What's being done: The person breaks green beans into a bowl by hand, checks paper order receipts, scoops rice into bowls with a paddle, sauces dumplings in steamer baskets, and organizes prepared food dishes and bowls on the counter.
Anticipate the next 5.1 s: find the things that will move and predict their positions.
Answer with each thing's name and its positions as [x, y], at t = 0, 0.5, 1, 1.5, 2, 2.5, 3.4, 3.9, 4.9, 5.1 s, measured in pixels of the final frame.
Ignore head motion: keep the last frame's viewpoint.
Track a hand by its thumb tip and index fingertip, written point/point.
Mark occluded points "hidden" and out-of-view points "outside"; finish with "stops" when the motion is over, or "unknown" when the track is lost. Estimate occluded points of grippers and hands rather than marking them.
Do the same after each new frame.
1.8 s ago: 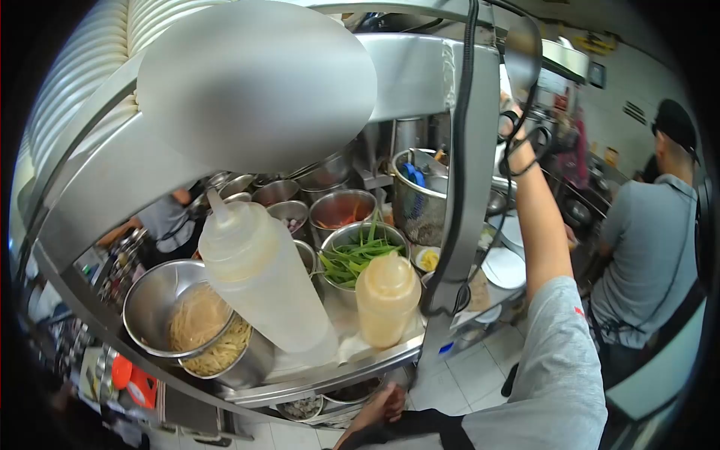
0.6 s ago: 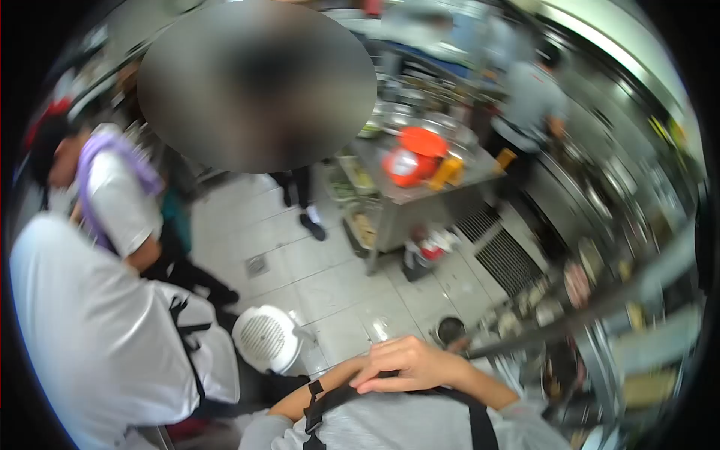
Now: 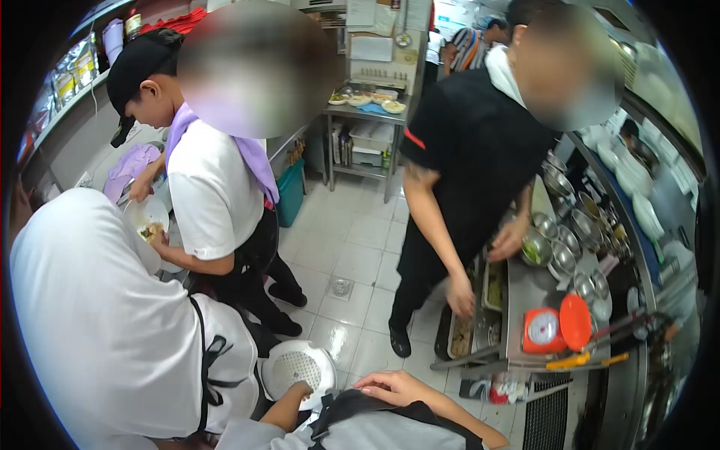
white rice paddle: hidden hidden hidden hidden hidden hidden hidden [208, 150] [201, 155] [211, 119]
left hand: [316, 389]/[311, 391] [340, 298]/[338, 303] [354, 162]/[354, 166] [310, 201]/[308, 204] [312, 149]/[310, 153] [201, 145]/[195, 145] [197, 152]/[194, 156] [216, 156]/[207, 157] [218, 162]/[210, 165] [232, 128]/[224, 133]
right hand: [365, 390]/[357, 386] [365, 242]/[360, 240] [371, 170]/[371, 170] [345, 122]/[341, 119] [329, 116]/[325, 117] [301, 104]/[295, 107] [298, 113]/[293, 118] [301, 120]/[295, 124] [302, 125]/[296, 129] [300, 118]/[295, 122]

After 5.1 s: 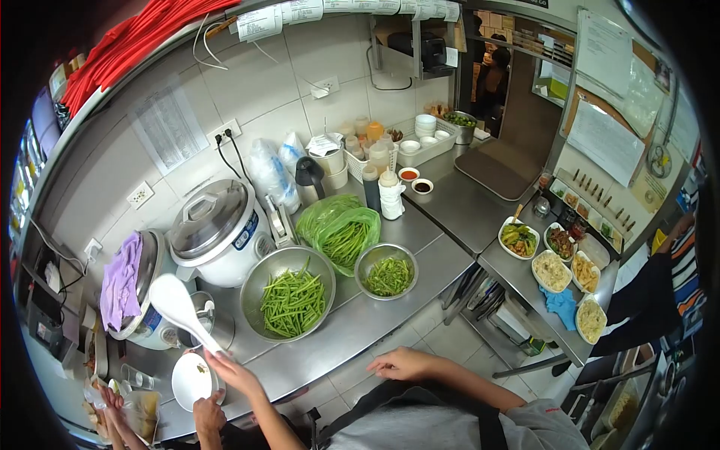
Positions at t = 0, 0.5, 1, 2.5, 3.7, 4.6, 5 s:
white rice paddle: [183, 312] [465, 268] [578, 237] [548, 251] [549, 254] [553, 255] [555, 258]
square white bowl of fried rice: [551, 271] [551, 271] [551, 271] [529, 257] [534, 261] stops
left hand: [217, 354]/[208, 348] [447, 323]/[451, 323] [521, 298]/[515, 304] [512, 243]/[514, 243] [514, 250]/[518, 244] [528, 236]/[527, 234] [527, 241]/[525, 240]
right hand: [379, 375]/[369, 367] [452, 298]/[446, 287] [572, 261]/[571, 255] [559, 272]/[559, 254] [562, 274]/[559, 256] [569, 273]/[565, 256] [568, 277]/[566, 263]

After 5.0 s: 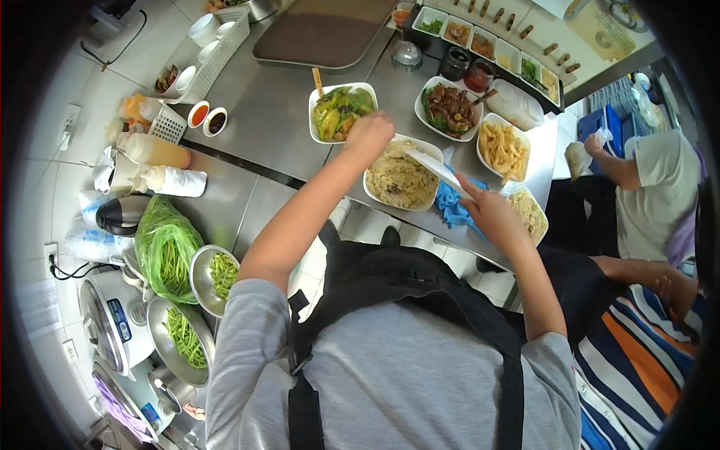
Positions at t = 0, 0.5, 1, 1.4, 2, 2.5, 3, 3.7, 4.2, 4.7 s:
white rice paddle: [435, 169] [426, 178] [430, 174] [419, 179] [409, 174] [426, 176] [523, 204] [542, 209] [534, 221] [535, 221]
square white bowl of fried rice: [402, 174] [399, 181] [390, 184] [390, 182] [388, 177] [387, 168] stops
square white bowl of fried rice: [526, 214] [526, 214] [526, 214] [526, 214] [526, 214] [526, 214] [526, 214] [517, 203] [512, 205] [507, 204]
left hand: [383, 135]/[381, 133] [366, 160]/[363, 159] [351, 186]/[355, 179] [353, 189]/[356, 183] [383, 212]/[396, 212] [391, 210]/[406, 208] [479, 219]/[477, 209] [489, 216]/[485, 202] [483, 223]/[478, 207] [464, 247]/[468, 245]
right hand: [466, 202]/[461, 173] [447, 217]/[447, 186] [450, 214]/[451, 182] [451, 212]/[442, 180] [437, 213]/[434, 183] [451, 220]/[454, 188] [536, 239]/[540, 223] [550, 241]/[553, 226] [535, 256]/[539, 243] [544, 259]/[540, 245]

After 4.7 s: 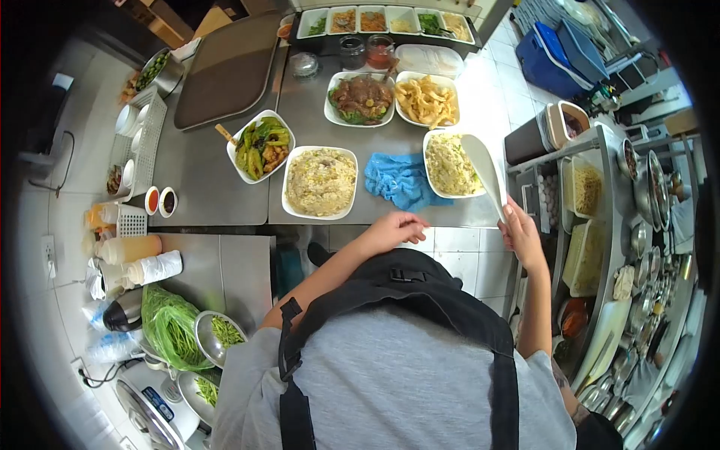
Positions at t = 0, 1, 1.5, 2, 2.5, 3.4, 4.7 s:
square white bowl of fried rice: [321, 182] [321, 182] [321, 182] [321, 182] [317, 199] [322, 196] [333, 174]
blue cloth: [398, 180] [398, 180] [384, 169] [418, 227] [381, 182] [379, 205] [356, 213]
left hand: [422, 227]/[427, 223] outside/[184, 445] outside [284, 229]/[289, 225] [285, 188]/[286, 185] [289, 195]/[288, 180] [303, 190]/[297, 173]
right hand: [508, 207]/[502, 193] [348, 208]/[331, 191] [383, 193]/[364, 170] [400, 233]/[411, 223] [358, 172]/[367, 156] [383, 192]/[367, 191] [376, 204]/[358, 198]

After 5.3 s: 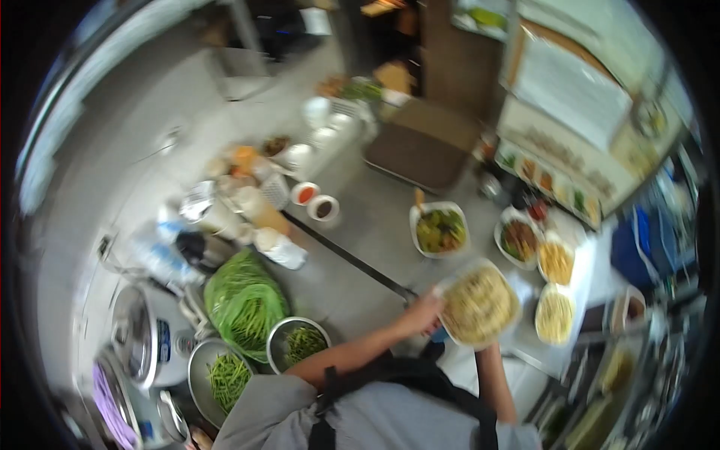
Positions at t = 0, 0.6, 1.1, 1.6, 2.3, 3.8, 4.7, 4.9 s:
square white bowl of fried rice: [477, 304] [367, 238] [383, 149] [401, 126] stops
blue cloth: [487, 315] [503, 308] stops
white bowl of stir-fried green vegetables: [439, 229] [439, 229] [439, 229] [447, 134] [447, 122] stops
paper order receipt: hidden hidden hidden hidden outside [381, 230] [381, 231] [385, 235]
left hand: [442, 301]/[444, 298] [334, 257]/[336, 251] [371, 158]/[367, 161] [395, 136]/[393, 137] [163, 32]/[160, 37] [397, 254]/[386, 232] stops
right hand: [484, 303]/[469, 299] [475, 267]/[477, 259] [459, 243]/[455, 241] [462, 148]/[455, 155] [472, 181]/[479, 168] [405, 230]/[407, 228] [394, 239]/[397, 237] [401, 238]/[403, 237]

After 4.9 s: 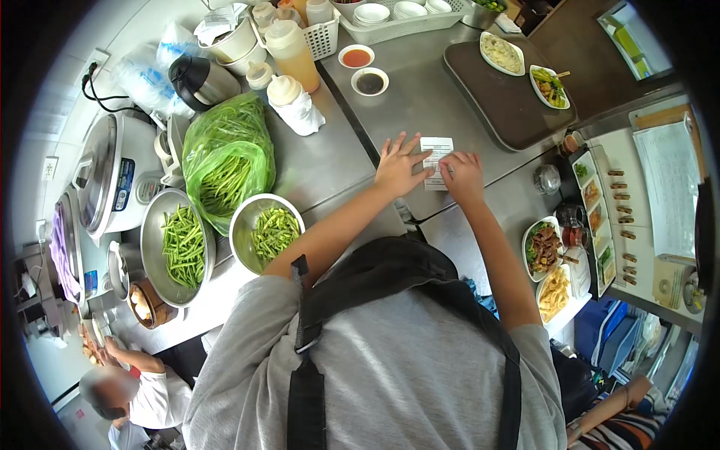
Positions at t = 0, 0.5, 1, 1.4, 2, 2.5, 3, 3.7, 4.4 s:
paper order receipt: [436, 162] [435, 165] [433, 171] [465, 36] hidden hidden hidden hidden hidden
paper order receipt: hidden hidden hidden hidden hidden hidden hidden [195, 2] [219, 23]
left hand: [429, 176]/[429, 152] [428, 179]/[431, 154] [427, 180]/[429, 157] [443, 52]/[458, 45] unknown
right hand: [442, 166]/[445, 166] [461, 168]/[464, 168] [453, 162]/[456, 159] [471, 155]/[475, 146] [461, 172]/[461, 168] [456, 177]/[455, 183] [465, 188]/[456, 199] [455, 200]/[447, 206] [515, 296]/[505, 291]

